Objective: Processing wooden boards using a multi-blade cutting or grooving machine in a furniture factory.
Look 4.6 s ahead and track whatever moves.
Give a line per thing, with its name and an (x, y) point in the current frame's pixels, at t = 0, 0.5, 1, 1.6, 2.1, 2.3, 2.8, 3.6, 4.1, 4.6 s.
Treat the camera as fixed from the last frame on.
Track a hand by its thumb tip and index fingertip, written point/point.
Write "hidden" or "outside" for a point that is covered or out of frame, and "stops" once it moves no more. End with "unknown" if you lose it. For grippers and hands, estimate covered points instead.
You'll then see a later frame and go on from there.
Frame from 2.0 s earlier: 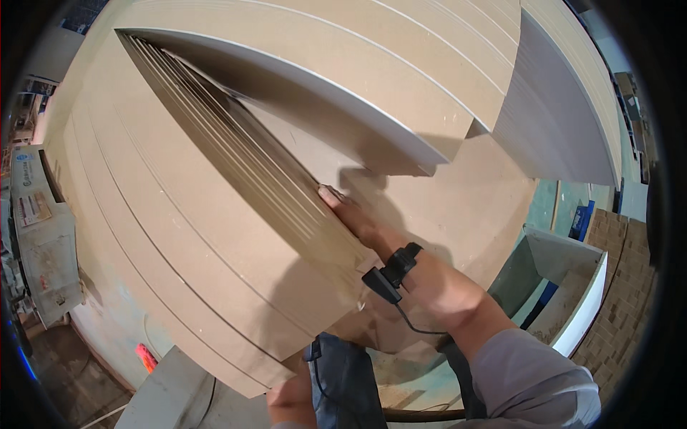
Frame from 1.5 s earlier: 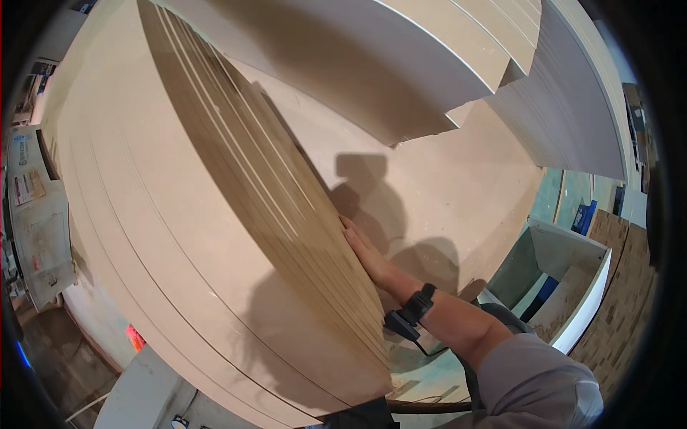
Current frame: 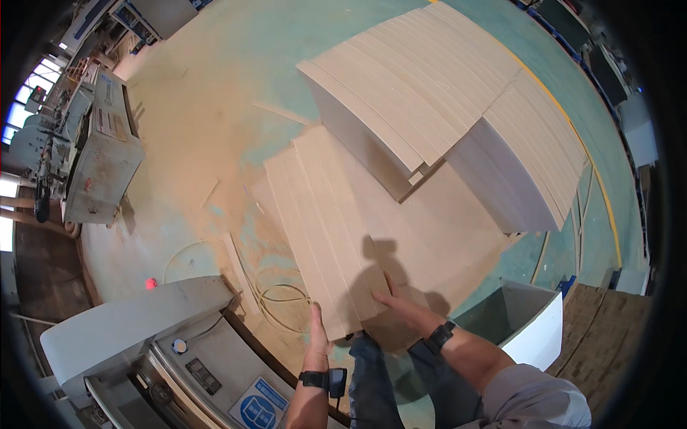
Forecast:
stack of narrow MDF boards: (346, 231) (346, 231) (346, 231) (346, 231) (355, 298) (376, 310) (378, 313) (490, 416) hidden outside
stack of narrow MDF boards: (327, 238) (327, 238) (327, 238) (327, 238) (335, 306) (355, 317) (354, 320) outside hidden hidden
left hand: (311, 306)/(327, 299) (334, 326)/(347, 321) (349, 324)/(359, 319) (391, 353)/(404, 341) (425, 342)/(420, 334) (425, 348)/(421, 339) (422, 353)/(422, 344) (378, 385)/(383, 371) outside outside
right hand: (376, 297)/(384, 274) (406, 304)/(398, 305) (401, 291)/(389, 298) (342, 154)/(340, 163) (331, 197)/(336, 204) (350, 214)/(352, 221) (345, 230)/(348, 236) (477, 289)/(461, 297) (529, 374)/(502, 379) outside

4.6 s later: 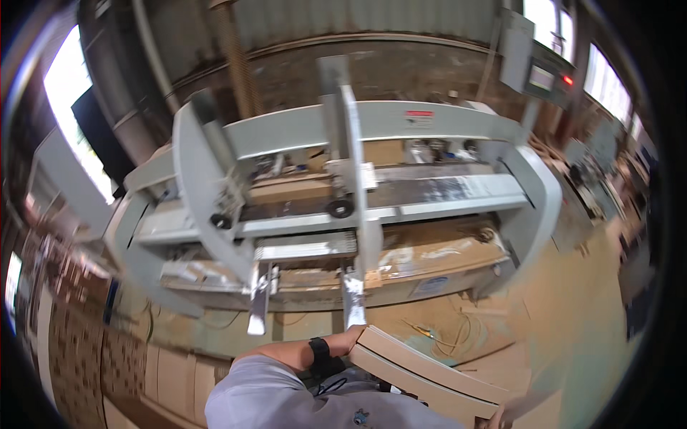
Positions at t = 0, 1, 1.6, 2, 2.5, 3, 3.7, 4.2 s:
stack of narrow MDF boards: (413, 386) (317, 328) (315, 313) (310, 312) (308, 305) (303, 311) (272, 296) (267, 141)
stack of narrow MDF boards: (424, 368) (310, 305) (304, 291) (298, 292) (290, 285) stops
left hand: (369, 331)/(375, 334) (258, 304)/(265, 308) (249, 284)/(262, 293) (251, 281)/(266, 290) (295, 319)/(314, 322) (295, 318)/(318, 314) (271, 307)/(292, 303) (258, 148)/(292, 148)
right hand: (502, 405)/(497, 402) (390, 310)/(380, 314) (384, 284)/(370, 294) (380, 278)/(367, 290) (351, 307)/(344, 282) (332, 321)/(315, 306) (324, 312)/(301, 294) (330, 134)/(297, 107)

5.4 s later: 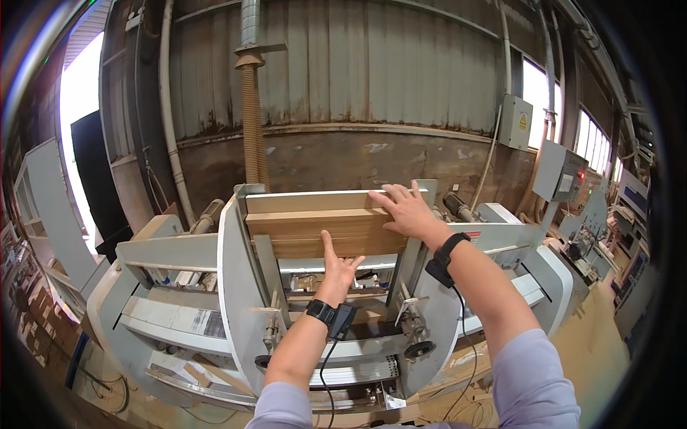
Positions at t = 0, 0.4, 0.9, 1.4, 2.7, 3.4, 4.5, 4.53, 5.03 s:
stack of narrow MDF boards: (331, 223) (329, 231) (339, 253) (339, 263) (303, 338) stops
stack of narrow MDF boards: (342, 415) (342, 415) (342, 415) (342, 415) (342, 415) (340, 413) (342, 212) (341, 208) (329, 199)
right hand: (389, 224)/(376, 191) (380, 211)/(372, 202) (412, 246)/(407, 233) (424, 251)/(417, 224) (407, 366)/(394, 349) (396, 427)/(388, 403) (446, 223)/(434, 178) (444, 217)/(434, 173) (407, 203)/(397, 176)

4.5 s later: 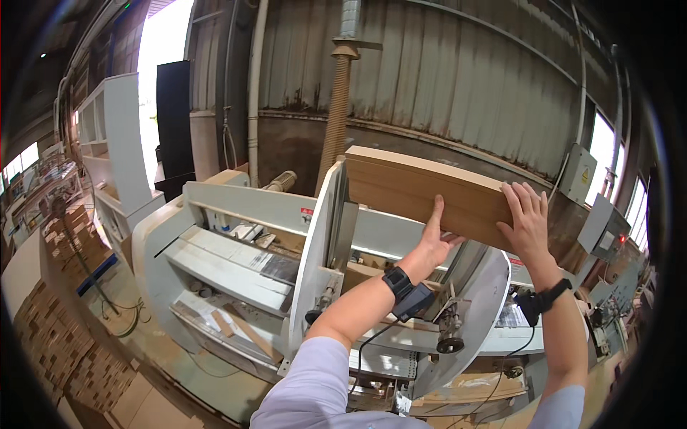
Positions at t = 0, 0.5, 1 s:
stack of narrow MDF boards: (429, 197) (416, 190) (414, 234)
left hand: (440, 199)/(452, 211) (418, 194)/(425, 205) (396, 240)/(409, 250)
right hand: (506, 227)/(508, 186) (477, 212)/(475, 186) (473, 236)/(469, 213)

